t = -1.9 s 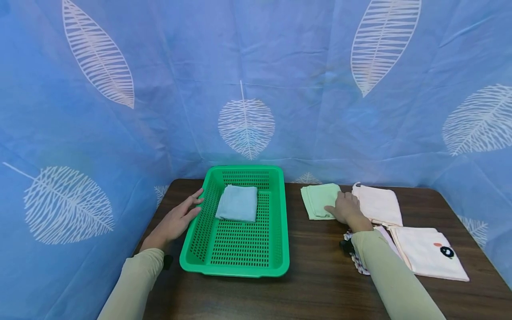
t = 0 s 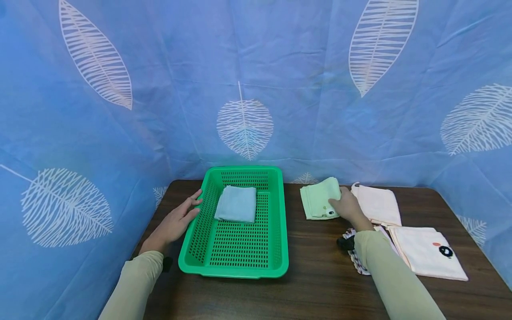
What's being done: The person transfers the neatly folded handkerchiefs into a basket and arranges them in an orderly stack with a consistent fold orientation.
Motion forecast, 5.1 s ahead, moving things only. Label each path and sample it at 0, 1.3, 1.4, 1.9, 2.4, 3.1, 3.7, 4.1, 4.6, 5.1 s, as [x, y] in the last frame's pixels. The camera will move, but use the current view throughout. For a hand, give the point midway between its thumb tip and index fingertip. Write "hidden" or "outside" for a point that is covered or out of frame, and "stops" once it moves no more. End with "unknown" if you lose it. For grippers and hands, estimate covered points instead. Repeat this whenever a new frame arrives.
light green handkerchief with cartoon face: [320, 199] [325, 191] [325, 191] [324, 185] [321, 183] [312, 178] [301, 178] [296, 179] [289, 182] [280, 184]
right hand: [340, 194] [343, 186] [344, 185] [342, 180] [337, 176] [328, 172] [318, 171] [313, 172] [306, 174] [297, 176]

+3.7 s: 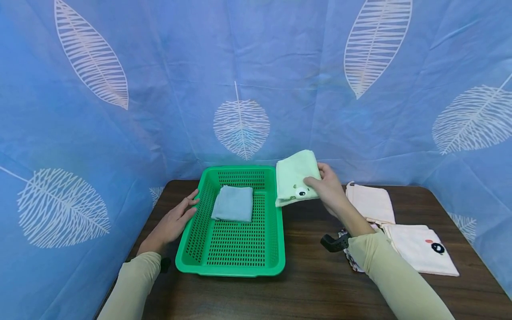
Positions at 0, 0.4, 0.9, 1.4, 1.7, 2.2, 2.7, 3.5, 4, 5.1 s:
light green handkerchief with cartoon face: [298, 178] [293, 179] [286, 181] [277, 183] [272, 185] [264, 187] [258, 185] [250, 183] [249, 178] [239, 180]
right hand: [314, 171] [310, 172] [302, 174] [293, 175] [288, 176] [279, 178] [274, 176] [267, 175] [266, 172] [255, 176]

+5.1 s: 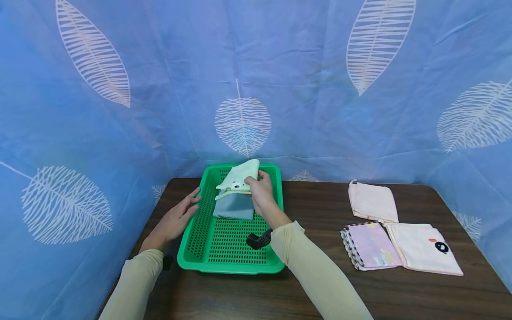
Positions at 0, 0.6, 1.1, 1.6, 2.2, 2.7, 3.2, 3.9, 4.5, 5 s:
light green handkerchief with cartoon face: [240, 178] [235, 179] [236, 179] [234, 181] [234, 183] [228, 182] [226, 182] [227, 186] [232, 194] [234, 197]
right hand: [257, 174] [252, 176] [252, 176] [251, 179] [251, 181] [245, 181] [244, 181] [244, 184] [251, 192] [255, 194]

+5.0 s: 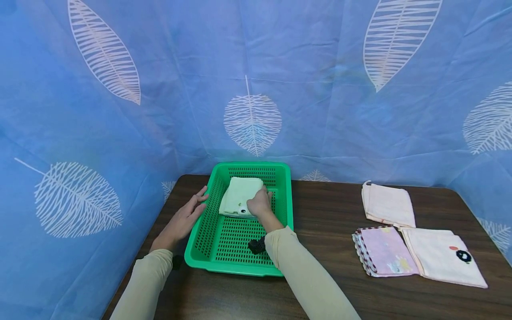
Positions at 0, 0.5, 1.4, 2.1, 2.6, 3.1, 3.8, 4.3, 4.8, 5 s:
right hand: [264, 193] [263, 193] [252, 184] [252, 177] [252, 176] unknown

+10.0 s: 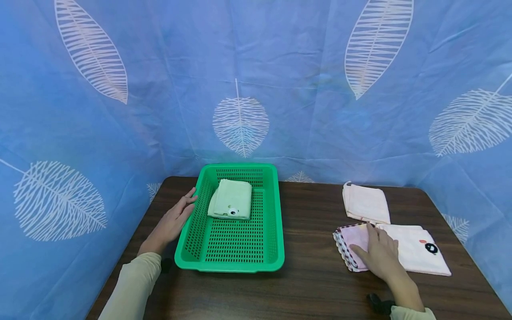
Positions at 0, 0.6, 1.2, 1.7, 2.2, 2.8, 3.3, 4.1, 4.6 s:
right hand: [366, 235] [369, 236] [374, 238] [376, 239] [375, 240] [375, 236] [370, 231] [372, 236] [373, 230]

